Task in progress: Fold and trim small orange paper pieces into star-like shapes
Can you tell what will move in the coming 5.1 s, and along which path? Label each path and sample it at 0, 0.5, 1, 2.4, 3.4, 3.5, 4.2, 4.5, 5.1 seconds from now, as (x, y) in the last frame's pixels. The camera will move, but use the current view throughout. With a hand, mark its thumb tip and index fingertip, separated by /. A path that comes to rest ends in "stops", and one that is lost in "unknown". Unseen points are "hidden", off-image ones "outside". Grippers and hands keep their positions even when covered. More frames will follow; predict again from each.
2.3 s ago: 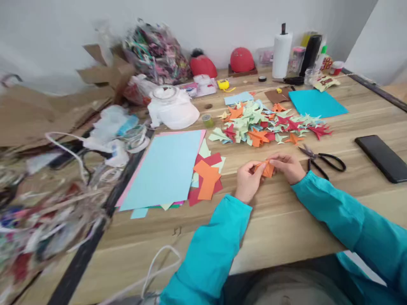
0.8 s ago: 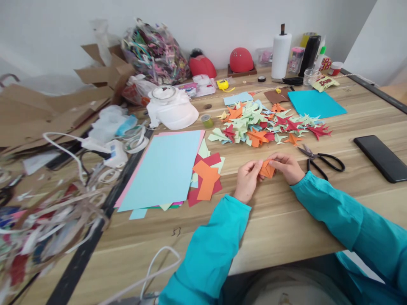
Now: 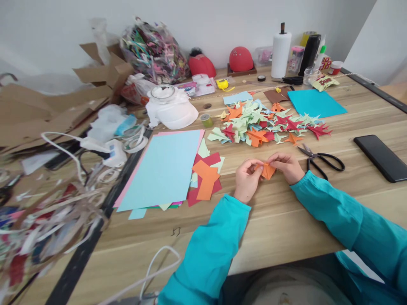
folded orange paper: (268, 171) (266, 171) (265, 171) (269, 167) (264, 164) (264, 164) (265, 163) (265, 163) (268, 161)
left hand: (265, 166)/(263, 165) (262, 165)/(262, 164) (262, 163)/(258, 160) (265, 169)/(265, 164) (261, 164)/(260, 156) (260, 162)/(260, 156) (258, 161)/(259, 160) (260, 160)/(260, 159) (266, 163)/(263, 157)
right hand: (269, 163)/(268, 163) (266, 164)/(266, 159) (266, 165)/(266, 161) (270, 158)/(272, 159) (268, 160)/(267, 159) (269, 159)/(266, 156) (269, 160)/(266, 157) (269, 160)/(267, 158) (273, 153)/(270, 156)

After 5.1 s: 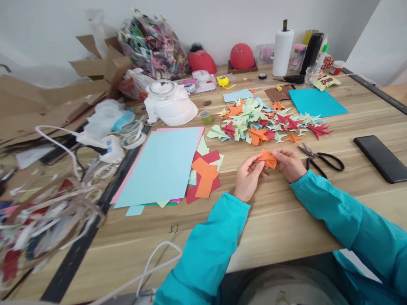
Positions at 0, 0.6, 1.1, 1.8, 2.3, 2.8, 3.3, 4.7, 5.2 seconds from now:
folded orange paper: (268, 159) (263, 161) (263, 164) (265, 166) (268, 170) (266, 173) (267, 172) (270, 165) (268, 165)
right hand: (273, 152)/(271, 154) (267, 160)/(263, 154) (264, 169)/(262, 155) (265, 164)/(268, 159) (264, 165)/(267, 164) (262, 170)/(266, 169) (263, 168)/(266, 167) (267, 162)/(268, 160) (266, 164)/(269, 161)

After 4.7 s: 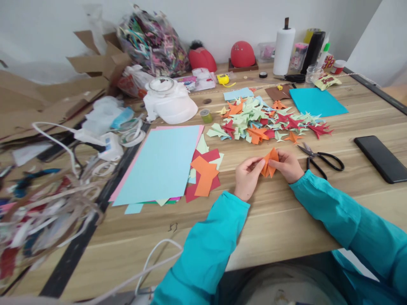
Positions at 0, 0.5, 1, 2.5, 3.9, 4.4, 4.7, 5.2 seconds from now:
folded orange paper: (270, 164) (268, 164) (269, 166) (267, 174) (269, 169) (266, 174) stops
right hand: (267, 162)/(268, 160) (266, 164)/(269, 160) (266, 164)/(269, 159) (261, 172)/(264, 169) (264, 169)/(267, 166) (262, 174)/(265, 170) (261, 174)/(265, 172) (260, 175)/(264, 174)

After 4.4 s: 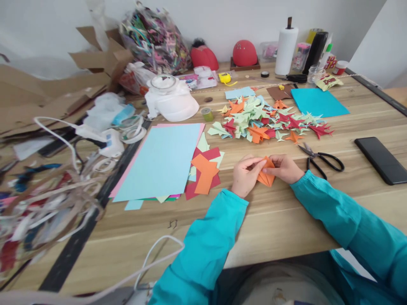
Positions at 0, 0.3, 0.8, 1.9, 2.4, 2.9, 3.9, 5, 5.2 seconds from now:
folded orange paper: (266, 173) (265, 174) (264, 175) (265, 176) (266, 167) (263, 162) (265, 168) (268, 173) (269, 173)
left hand: (266, 162)/(266, 160) (266, 162)/(266, 161) (260, 156)/(261, 155) (265, 160)/(265, 163) (264, 161)/(265, 159) (260, 158)/(257, 152) (266, 163)/(264, 156) stops
right hand: (262, 173)/(265, 169) (261, 173)/(265, 171) (260, 174)/(264, 173) (260, 176)/(266, 174) (265, 163)/(266, 165) (268, 158)/(266, 161) (264, 164)/(267, 164) (265, 165)/(268, 167) (265, 165)/(269, 167)

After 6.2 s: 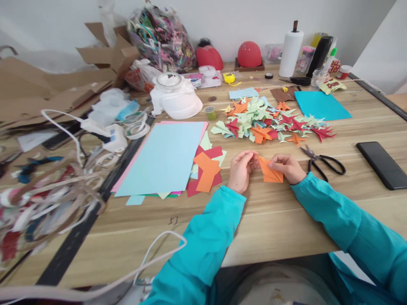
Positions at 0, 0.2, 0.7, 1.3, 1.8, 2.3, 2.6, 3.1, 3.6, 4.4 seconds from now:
left hand: (254, 153)/(257, 154) (269, 161)/(267, 163) (265, 158)/(264, 166) (257, 155)/(263, 162) (261, 157)/(259, 157) (248, 150)/(255, 154) (264, 159)/(261, 159) (251, 151)/(255, 158) (266, 162)/(265, 159) (268, 161)/(268, 162)

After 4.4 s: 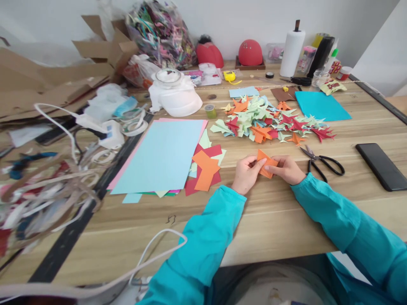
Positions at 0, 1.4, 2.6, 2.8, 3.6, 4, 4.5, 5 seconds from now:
folded orange paper: (266, 165) (266, 166) (266, 164) (266, 165) (269, 166) (270, 162) (269, 160) (274, 159)
left hand: (268, 160)/(267, 161) (268, 160)/(264, 167) (264, 158)/(263, 153) (267, 159)/(263, 157) (269, 157)/(267, 161) (269, 156)/(269, 161) (275, 162)/(270, 165) (279, 167)/(272, 168)
right hand: (264, 169)/(266, 170) (267, 163)/(270, 170) (267, 163)/(268, 158) (268, 160)/(269, 162) (270, 154)/(275, 163) (270, 153)/(272, 163) (267, 154)/(273, 159) (267, 159)/(271, 161)

